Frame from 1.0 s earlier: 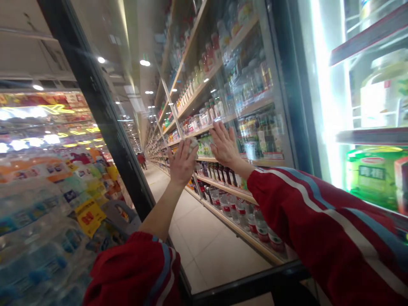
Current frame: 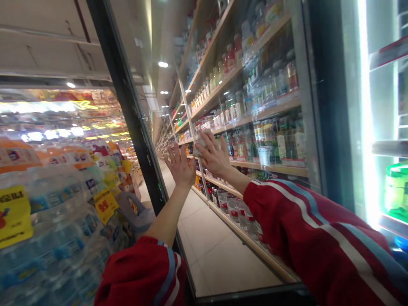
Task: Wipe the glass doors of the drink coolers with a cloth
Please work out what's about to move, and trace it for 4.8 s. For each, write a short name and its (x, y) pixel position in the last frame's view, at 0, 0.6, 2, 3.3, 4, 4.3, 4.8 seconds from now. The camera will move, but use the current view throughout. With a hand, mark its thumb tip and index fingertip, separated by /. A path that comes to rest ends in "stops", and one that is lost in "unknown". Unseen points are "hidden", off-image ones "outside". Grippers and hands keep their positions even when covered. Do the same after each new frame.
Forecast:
small white cloth: (201, 145) (219, 136) (290, 136) (244, 147) (246, 138) stops
left hand: (191, 158)/(181, 145) (194, 157)/(185, 145) (210, 158)/(207, 144) stops
right hand: (201, 156)/(196, 145) (219, 151)/(213, 143) (276, 144)/(279, 129) (241, 158)/(236, 147) (244, 150)/(238, 138) stops

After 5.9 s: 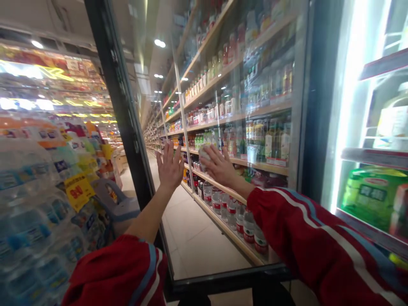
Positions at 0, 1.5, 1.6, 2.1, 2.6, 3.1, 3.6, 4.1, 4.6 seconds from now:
small white cloth: (206, 155) (204, 151) (200, 153) (209, 150) (231, 150) (246, 149) (260, 148) (292, 145) (290, 122)
left hand: (183, 160)/(181, 146) (181, 163)/(177, 150) (182, 164)/(178, 151) (196, 162)/(193, 149) (213, 164)/(212, 150) (225, 165)/(226, 151) (241, 163)/(242, 148) (242, 162)/(243, 146) (244, 161)/(246, 145)
right hand: (207, 168)/(199, 159) (206, 162)/(198, 152) (202, 166)/(193, 157) (210, 161)/(203, 151) (230, 162)/(224, 150) (243, 161)/(239, 148) (255, 159)/(253, 145) (286, 156)/(289, 141) (285, 131)/(288, 117)

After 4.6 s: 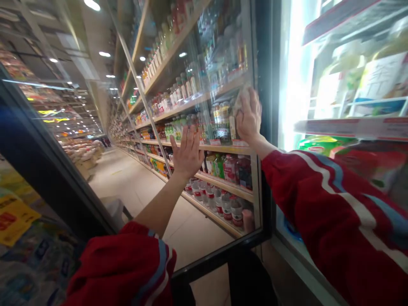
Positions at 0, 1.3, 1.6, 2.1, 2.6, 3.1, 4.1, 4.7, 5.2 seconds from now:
small white cloth: (243, 101) (242, 109) (242, 108) (236, 99) (234, 100) (229, 107) (240, 121) (223, 129) (213, 125)
left hand: (201, 150)/(201, 131) (210, 128)/(210, 106) (218, 123)/(217, 101) (220, 125)/(222, 102) (209, 128)/(209, 105) (210, 128)/(208, 105) (212, 143)/(210, 123) (207, 154)/(206, 135) (189, 158)/(185, 137)
right hand: (240, 112)/(241, 95) (241, 118)/(241, 100) (238, 121)/(238, 103) (230, 109)/(230, 92) (229, 112)/(229, 96) (224, 121)/(223, 106) (235, 133)/(236, 116) (222, 143)/(216, 129) (210, 140)/(205, 123)

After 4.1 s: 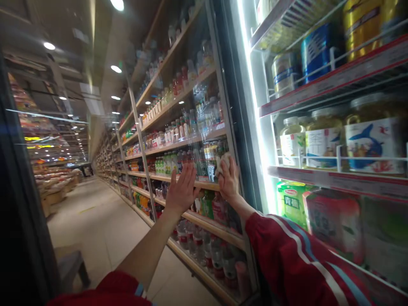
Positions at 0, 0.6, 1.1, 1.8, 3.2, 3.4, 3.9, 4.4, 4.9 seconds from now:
small white cloth: (224, 165) (210, 171) (201, 168) (173, 173) (155, 173) (132, 193) (93, 196) (36, 190) (72, 177)
left hand: (200, 185)/(198, 167) (195, 196)/(194, 177) (176, 200)/(174, 179) (131, 213)/(124, 193) (83, 235)/(63, 216) (83, 234)/(63, 216) (64, 247)/(51, 225) (8, 267)/outside (12, 260)/outside
right hand: (221, 174)/(221, 160) (210, 184)/(204, 170) (198, 181)/(194, 166) (174, 188)/(166, 172) (153, 187)/(145, 171) (135, 209)/(121, 199) (95, 214)/(78, 202) (31, 214)/(15, 199) (76, 199)/(58, 185)

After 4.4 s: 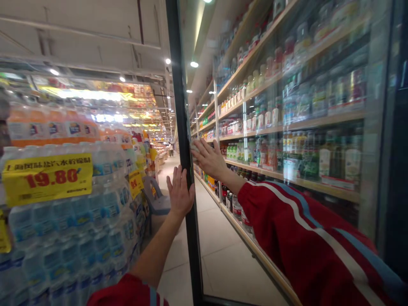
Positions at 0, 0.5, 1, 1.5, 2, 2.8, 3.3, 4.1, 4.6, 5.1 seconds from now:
small white cloth: (197, 149) (211, 144) (234, 139) (245, 145) (259, 146) (276, 165) (280, 160) (315, 156) (288, 170) (298, 176)
left hand: (192, 183)/(186, 168) (195, 181)/(189, 166) (213, 174)/(209, 159) (222, 171)/(218, 156) (233, 172)/(231, 157) (250, 173)/(245, 158) (251, 173)/(245, 157) (247, 174)/(245, 159) (250, 183)/(252, 169) (262, 187)/(265, 175)
right hand: (196, 161)/(190, 152) (212, 159)/(205, 148) (232, 155)/(225, 144) (244, 160)/(237, 149) (257, 161)/(251, 150) (278, 177)/(269, 166) (282, 176)/(274, 164) (304, 167)/(306, 152) (284, 182)/(278, 170) (293, 187)/(289, 173)

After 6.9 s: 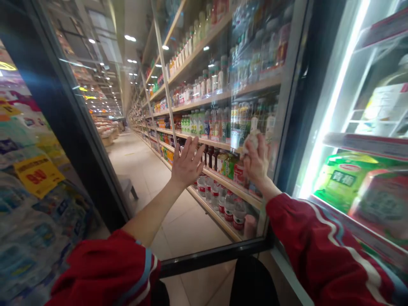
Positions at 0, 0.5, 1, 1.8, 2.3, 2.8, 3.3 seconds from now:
small white cloth: (252, 143) (220, 159) (216, 159) (222, 148) (212, 150) (204, 149) (180, 164)
left hand: (204, 161)/(206, 147) (193, 163)/(192, 146) (183, 165)/(183, 150) (167, 168)/(163, 152) (163, 169)/(161, 154) stops
right hand: (246, 156)/(243, 141) (220, 167)/(215, 154) (216, 171)/(209, 158) (218, 160)/(214, 145) (207, 163)/(202, 150) (201, 162)/(195, 149) (183, 176)/(173, 169)

